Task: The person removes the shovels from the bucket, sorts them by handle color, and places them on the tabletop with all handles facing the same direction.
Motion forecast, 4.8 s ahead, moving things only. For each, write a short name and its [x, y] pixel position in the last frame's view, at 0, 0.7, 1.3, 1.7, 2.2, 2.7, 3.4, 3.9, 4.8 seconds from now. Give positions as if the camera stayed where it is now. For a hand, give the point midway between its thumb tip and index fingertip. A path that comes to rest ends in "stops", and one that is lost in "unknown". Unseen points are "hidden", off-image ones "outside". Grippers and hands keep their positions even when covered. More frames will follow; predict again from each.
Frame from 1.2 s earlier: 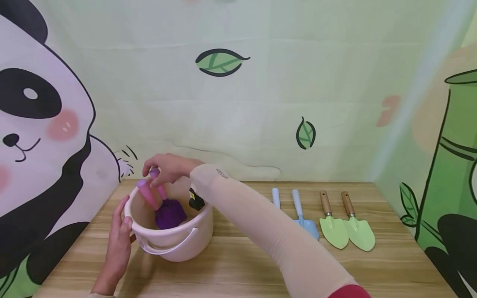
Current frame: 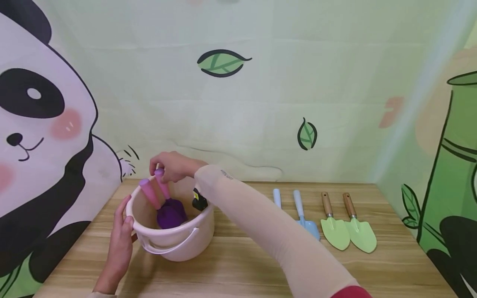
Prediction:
purple shovel with pink handle: [168, 199] [170, 192] [169, 186] [169, 182] [173, 174] [180, 162] [200, 147] [221, 144] [244, 161]
right hand: [163, 175] [166, 167] [167, 160] [166, 157] [169, 147] [176, 134] [200, 116] [223, 113] [244, 131]

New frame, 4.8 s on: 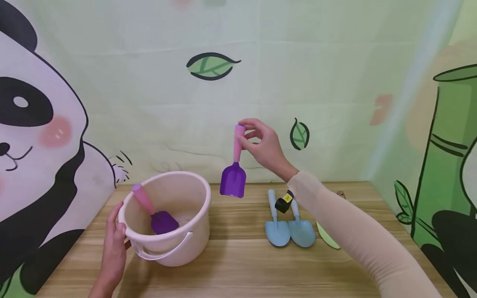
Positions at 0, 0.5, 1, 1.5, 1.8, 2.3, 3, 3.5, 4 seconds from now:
purple shovel with pink handle: [236, 163] [244, 181] [248, 193] [247, 204] [248, 207] [248, 212] [247, 216] stops
right hand: [235, 133] [243, 149] [245, 160] [243, 171] [243, 174] [244, 179] [243, 184] [245, 186] [246, 188]

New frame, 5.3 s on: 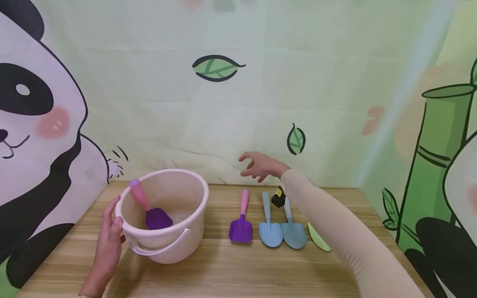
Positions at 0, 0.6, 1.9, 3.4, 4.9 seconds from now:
right hand: [237, 166] [231, 161] [198, 155] [146, 174] [143, 185]

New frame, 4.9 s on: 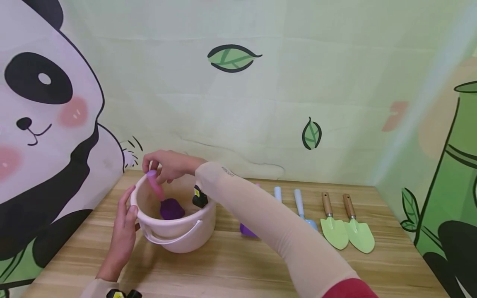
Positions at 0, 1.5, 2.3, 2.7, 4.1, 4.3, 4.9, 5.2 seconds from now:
purple shovel with pink handle: [163, 199] [169, 192] [182, 172] [190, 161] [234, 134] [238, 135] [242, 153] [239, 165]
right hand: [157, 176] [168, 166] [183, 143] [192, 132] [238, 105] [242, 107] [244, 125] [242, 138]

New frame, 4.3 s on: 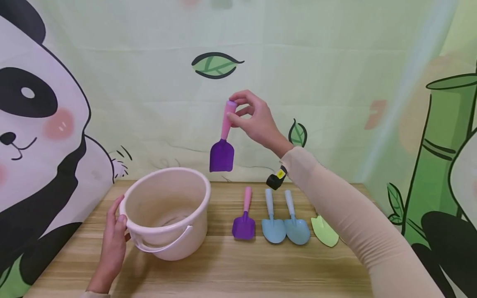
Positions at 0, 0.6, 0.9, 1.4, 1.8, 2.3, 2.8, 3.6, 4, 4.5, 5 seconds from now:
purple shovel with pink handle: [224, 139] [229, 156] [228, 169] [229, 186] [226, 195] [227, 203] [226, 208] stops
left hand: [131, 200] [130, 200] [130, 200] [130, 200] [129, 200] [129, 200] [129, 200] [129, 200] [129, 200] [126, 200] [126, 183]
right hand: [226, 111] [231, 129] [230, 141] [231, 158] [228, 166] [226, 174] [227, 180] [228, 182] [229, 183] [230, 181] [228, 177]

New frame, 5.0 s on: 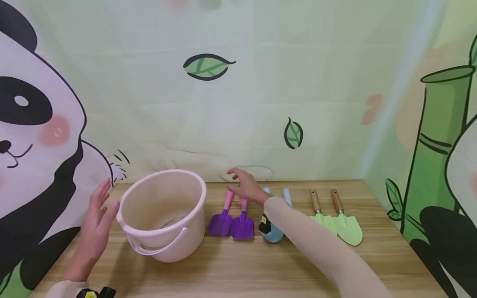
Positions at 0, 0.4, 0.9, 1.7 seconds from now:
left hand: [122, 187] [145, 180] [153, 179] [188, 174]
right hand: [225, 178] [226, 181] [245, 187] [291, 192]

